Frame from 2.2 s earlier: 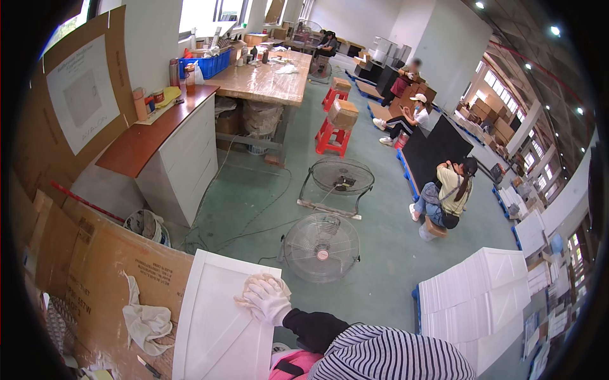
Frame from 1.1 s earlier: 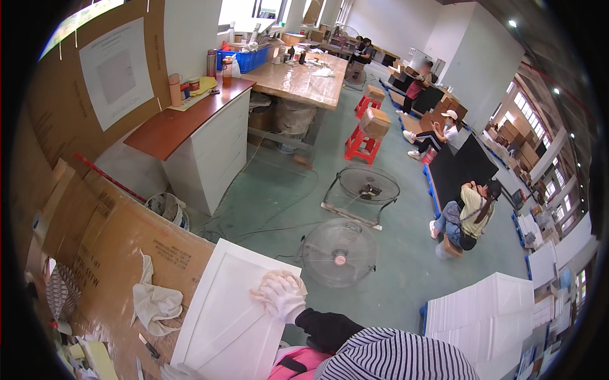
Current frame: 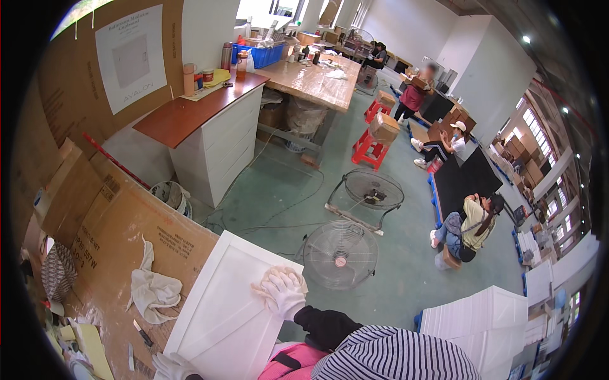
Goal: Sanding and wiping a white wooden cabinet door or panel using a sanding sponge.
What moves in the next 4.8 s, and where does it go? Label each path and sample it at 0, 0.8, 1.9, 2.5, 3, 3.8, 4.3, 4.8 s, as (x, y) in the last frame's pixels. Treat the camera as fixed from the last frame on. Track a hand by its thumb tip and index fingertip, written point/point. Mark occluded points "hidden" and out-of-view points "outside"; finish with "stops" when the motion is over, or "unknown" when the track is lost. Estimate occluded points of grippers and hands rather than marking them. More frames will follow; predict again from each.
beige wiping cloth: (278, 284) (277, 284) (277, 285) (278, 284) (268, 272) (193, 330) (223, 320) (252, 299)
right hand: (266, 296)/(264, 283) (267, 298)/(265, 284) (267, 299)/(264, 284) (269, 297)/(266, 283) (259, 284)/(254, 267) (197, 352)/(183, 343) (219, 339)/(204, 326) (251, 316)/(238, 304)

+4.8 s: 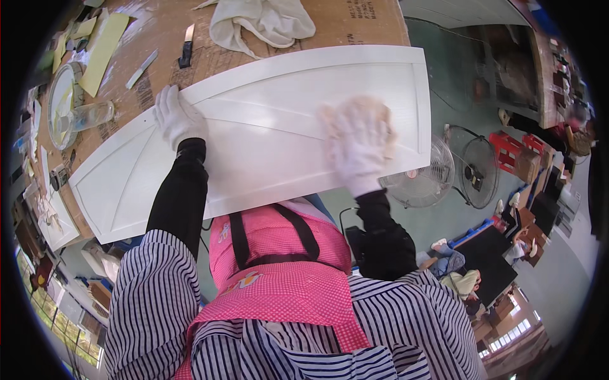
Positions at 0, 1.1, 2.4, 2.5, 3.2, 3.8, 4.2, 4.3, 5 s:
beige wiping cloth: (360, 128) (253, 94) (399, 81) (397, 79) (354, 145) (558, 151) (323, 116) (304, 122) (314, 145)
left hand: (183, 95)/(177, 87) (181, 94)/(176, 85) (186, 97)/(179, 85) (184, 97)/(177, 86) (185, 95)/(178, 84) (183, 86)/(180, 76) (108, 220)/(58, 160) unknown
right hand: (336, 138)/(341, 116) (226, 129)/(217, 108) (394, 81)/(407, 60) (394, 78)/(408, 58) (337, 150)/(342, 128) (554, 144)/(555, 138) (322, 122)/(322, 86) (302, 126)/(304, 94) (299, 140)/(309, 130)

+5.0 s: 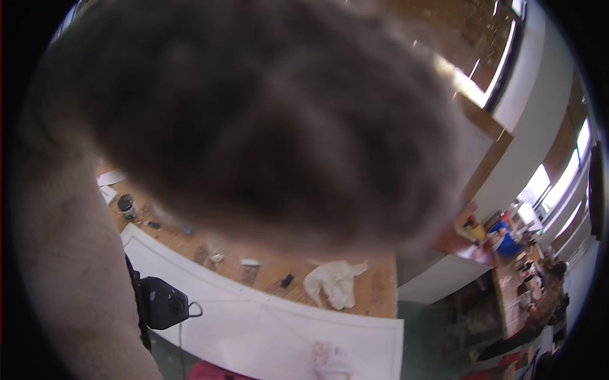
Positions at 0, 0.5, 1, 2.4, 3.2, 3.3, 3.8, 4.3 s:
beige wiping cloth: (325, 357) (365, 336) (243, 290) (254, 302) (257, 303) (257, 306) (255, 306) (241, 308)
left hand: (41, 216)/(25, 153) (179, 267)/(174, 235) (184, 284)/(177, 267) (190, 285)/(182, 268) (188, 288)/(182, 270) (186, 287)/(183, 269) (141, 240)/(143, 226) (140, 241)/(143, 225)
right hand: (318, 352)/(325, 349) (360, 325)/(362, 321) (231, 298)/(233, 280) (244, 303)/(247, 296) (247, 300)/(250, 296) (241, 303)/(246, 298) (245, 303)/(253, 300) (232, 301)/(241, 301)

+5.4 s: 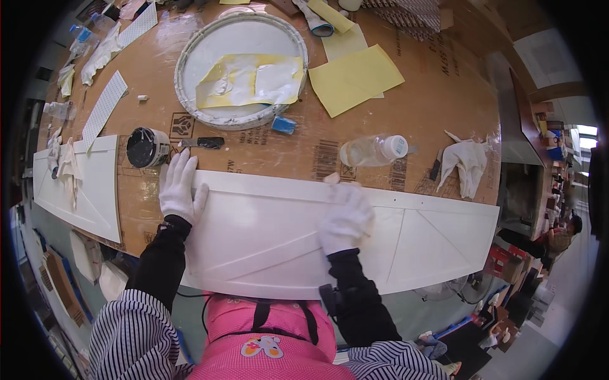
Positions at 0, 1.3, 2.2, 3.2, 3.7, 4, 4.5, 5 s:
beige wiping cloth: (344, 199) (334, 210) (377, 233) (387, 232) (390, 231) (391, 227) (399, 233) (398, 233)
right hand: (334, 198)/(339, 188) (311, 219)/(321, 196) (368, 232)/(395, 213) (381, 217)/(404, 203) (389, 215)/(412, 201) (406, 207)/(425, 197) (402, 219)/(414, 202) (405, 209)/(417, 196)

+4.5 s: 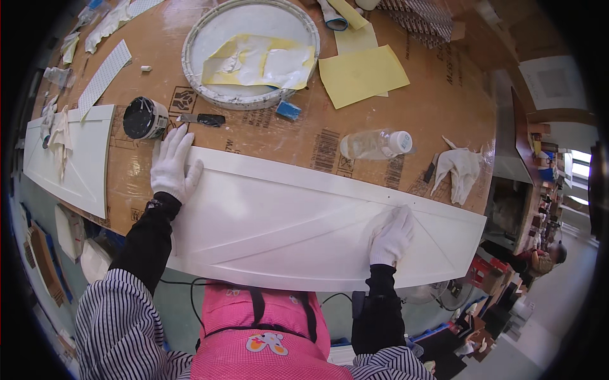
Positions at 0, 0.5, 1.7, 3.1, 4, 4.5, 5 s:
beige wiping cloth: (390, 231) (390, 230) (455, 269) (274, 234) (241, 230) (331, 234) (331, 234)
small blue-handled scraper: (288, 110) (288, 110) (288, 110) (288, 110) (288, 110) (288, 110) (304, 115)
left hand: (196, 160)/(190, 133) (192, 160)/(187, 133) (173, 148)/(171, 126) (185, 150)/(188, 133) (162, 213)/(162, 221) (166, 202)/(161, 213) (166, 205)/(161, 215)
right hand: (394, 217)/(408, 201) (398, 208)/(411, 196) (450, 258)/(459, 257) (243, 244)/(241, 223) (219, 233)/(211, 211) (311, 169)/(318, 154) (306, 125)/(312, 105)

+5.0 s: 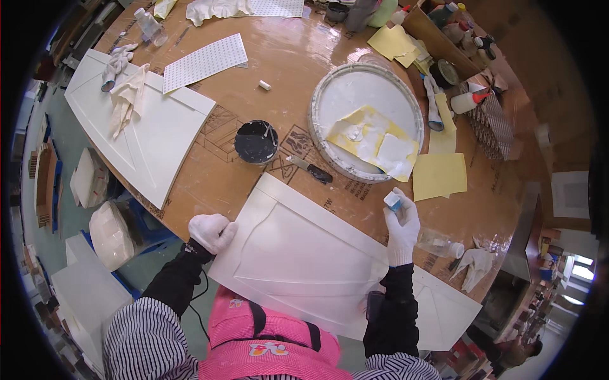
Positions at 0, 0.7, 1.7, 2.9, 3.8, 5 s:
small blue-handled scraper: (393, 201) (415, 160) (419, 164) (411, 165) stops
left hand: (235, 224)/(224, 231) (239, 235)/(226, 240) stops
right hand: (390, 208)/(399, 193) (415, 164)/(422, 156) (434, 158)/(420, 159) (414, 173)/(418, 158) stops

